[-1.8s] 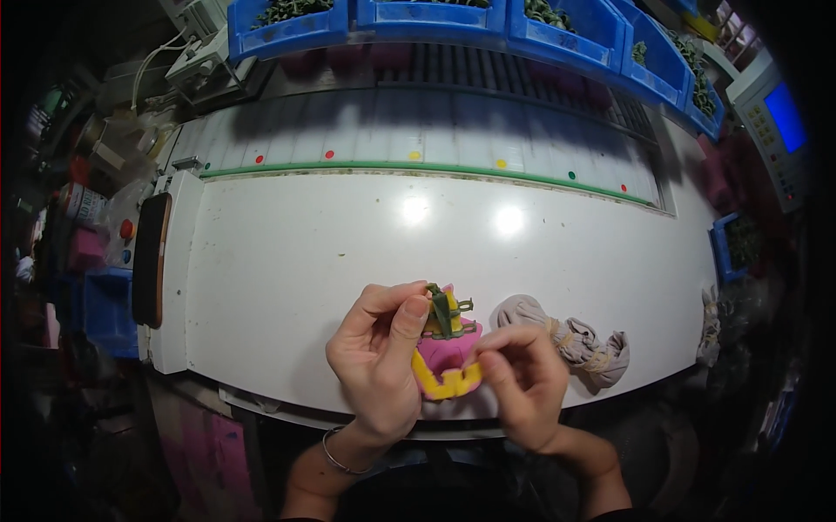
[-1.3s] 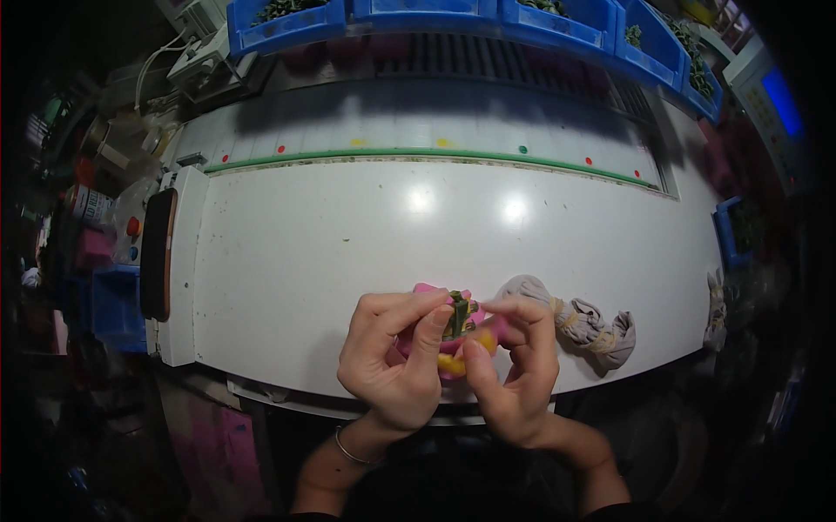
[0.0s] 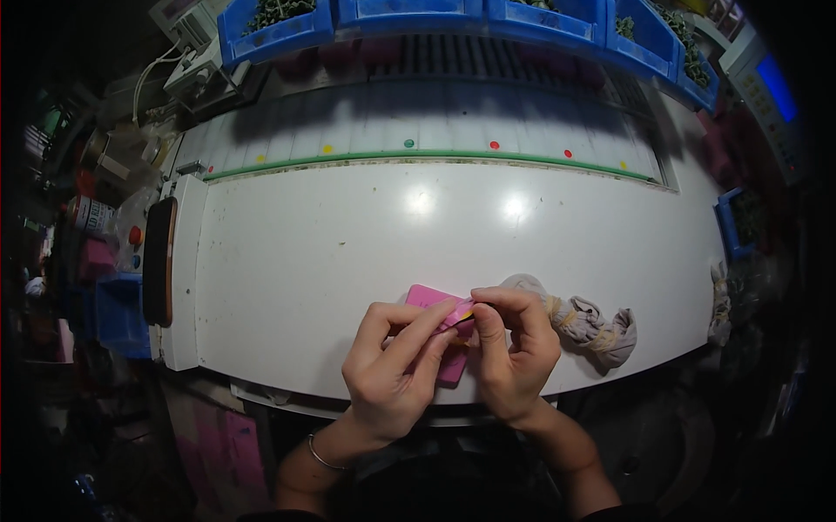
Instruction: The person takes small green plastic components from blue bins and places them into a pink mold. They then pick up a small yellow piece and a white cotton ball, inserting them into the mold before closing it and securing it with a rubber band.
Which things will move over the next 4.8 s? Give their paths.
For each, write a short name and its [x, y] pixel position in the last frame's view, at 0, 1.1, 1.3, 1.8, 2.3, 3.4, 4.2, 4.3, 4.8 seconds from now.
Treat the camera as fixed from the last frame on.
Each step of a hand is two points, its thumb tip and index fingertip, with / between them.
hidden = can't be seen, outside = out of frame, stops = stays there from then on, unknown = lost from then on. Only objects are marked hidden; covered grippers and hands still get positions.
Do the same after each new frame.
small green plastic part: hidden hidden [457, 310] [454, 312] [449, 309] [445, 312] [468, 314] [475, 311] [517, 300]
yellow and pink mold insert: [456, 317] [404, 333] [406, 334] [405, 319] [398, 313] [383, 304] [360, 368] [360, 373] [377, 372]
left hand: [440, 330]/[440, 303] [420, 328]/[411, 305] [439, 329]/[435, 305] [432, 311]/[427, 307] [435, 300]/[446, 287] [428, 300]/[439, 292] [409, 329]/[428, 320] [404, 344]/[428, 333] [403, 367]/[416, 351]
right hand: [474, 308]/[478, 293] [448, 326]/[451, 310] [448, 322]/[457, 307] [455, 323]/[465, 317] [459, 320]/[465, 312] [463, 328]/[457, 312] [493, 301]/[498, 294] [499, 295]/[504, 290] [546, 293]/[555, 285]

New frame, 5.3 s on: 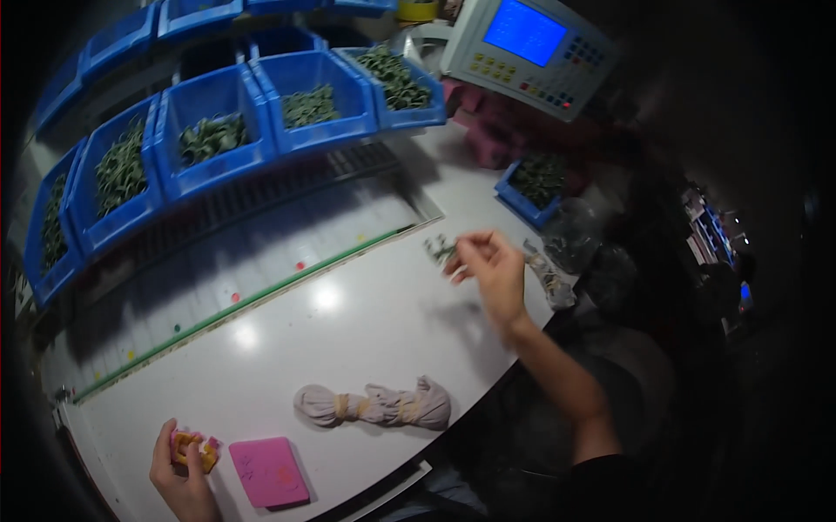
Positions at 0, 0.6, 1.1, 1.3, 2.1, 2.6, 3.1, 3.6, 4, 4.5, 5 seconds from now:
yellow and pink mold insert: [193, 450] [179, 441] stops
pink hinged mold: [269, 471] [280, 465] [267, 451] [277, 466] [276, 455] [289, 449] [274, 437] [280, 431] stops
gray cloth pouch tied with rubber bands: [372, 406] [372, 406] [372, 406] [372, 406] [372, 406] [372, 406] [367, 382] [348, 432] [359, 439] [342, 435] [310, 380]
left hand: [190, 445]/[185, 425] [292, 489]/[254, 432] [292, 463]/[274, 451] [306, 473]/[286, 462] [275, 460]/[252, 427] [308, 463]/[256, 427] [335, 466]/[246, 400] [342, 467]/[257, 410] [344, 471]/[258, 413] [337, 470]/[256, 400] [343, 466]/[249, 384]
right hand: [464, 242]/[462, 240] [573, 179]/[571, 163] [414, 326]/[392, 316] [337, 449]/[302, 425] [322, 442]/[274, 419] [285, 405]/[283, 394] [390, 384]/[335, 363] [368, 447]/[321, 440] [376, 459]/[331, 448] [356, 462]/[308, 451] [327, 401]/[279, 383]

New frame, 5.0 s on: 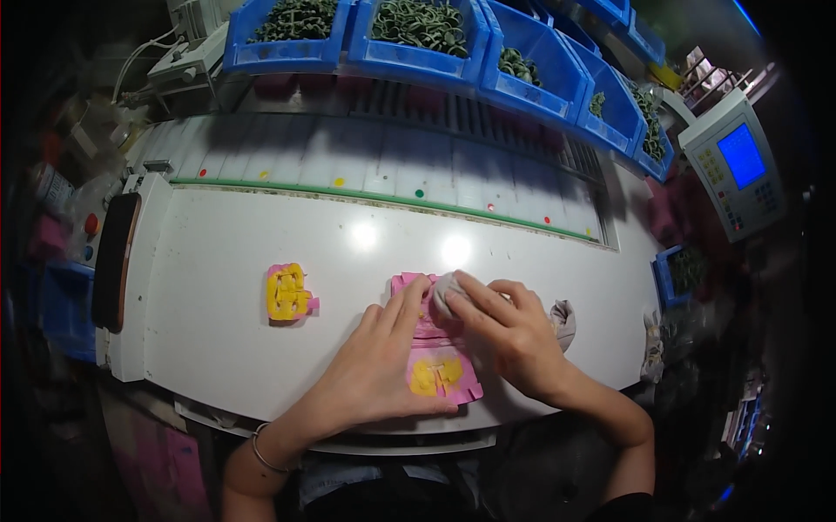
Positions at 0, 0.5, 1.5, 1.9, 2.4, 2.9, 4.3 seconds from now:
yellow and pink mold insert: [289, 292] [289, 292] [296, 287] [446, 342] [461, 342] stops
pink hinged mold: [434, 342] [437, 346] [402, 398] [361, 369] [385, 347] [383, 344] [390, 342]
gray cloth pouch tied with rubber bands: [502, 309] [484, 316] [524, 295] [524, 295] [524, 295] [511, 342] [551, 307]
left hand: [452, 402]/[420, 281] [454, 399]/[409, 274] [415, 452]/[370, 360] [380, 431]/[341, 328] [398, 415]/[362, 307] [399, 412]/[366, 303] [413, 413]/[373, 297]
right hand: [475, 337]/[453, 297] [454, 343]/[424, 304] [317, 291]/[298, 243] [476, 362]/[446, 321] [504, 335]/[499, 293] [497, 363]/[476, 327] [546, 322]/[525, 285]

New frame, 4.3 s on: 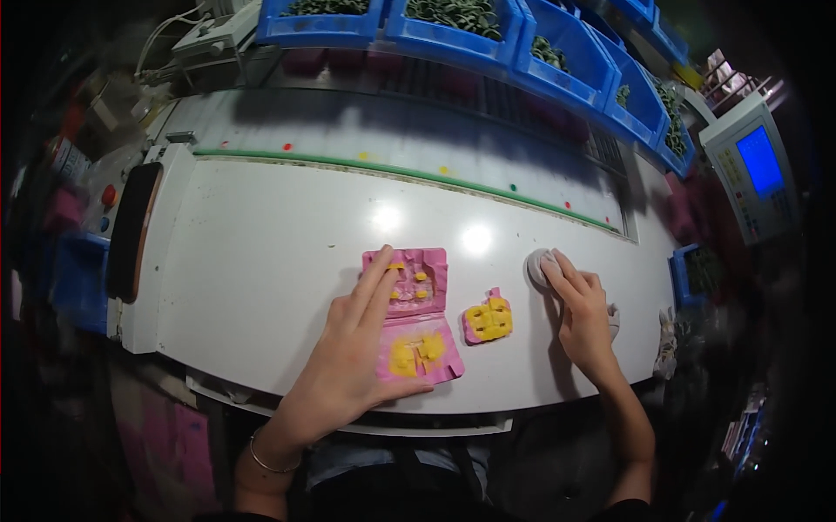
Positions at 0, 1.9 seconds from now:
yellow and pink mold insert: [487, 320] [439, 334]
pink hinged mold: [414, 317] [440, 357]
left hand: [433, 391]/[398, 272] [432, 345]/[421, 294]
right hand: [564, 307]/[546, 269] [443, 350]/[453, 312]

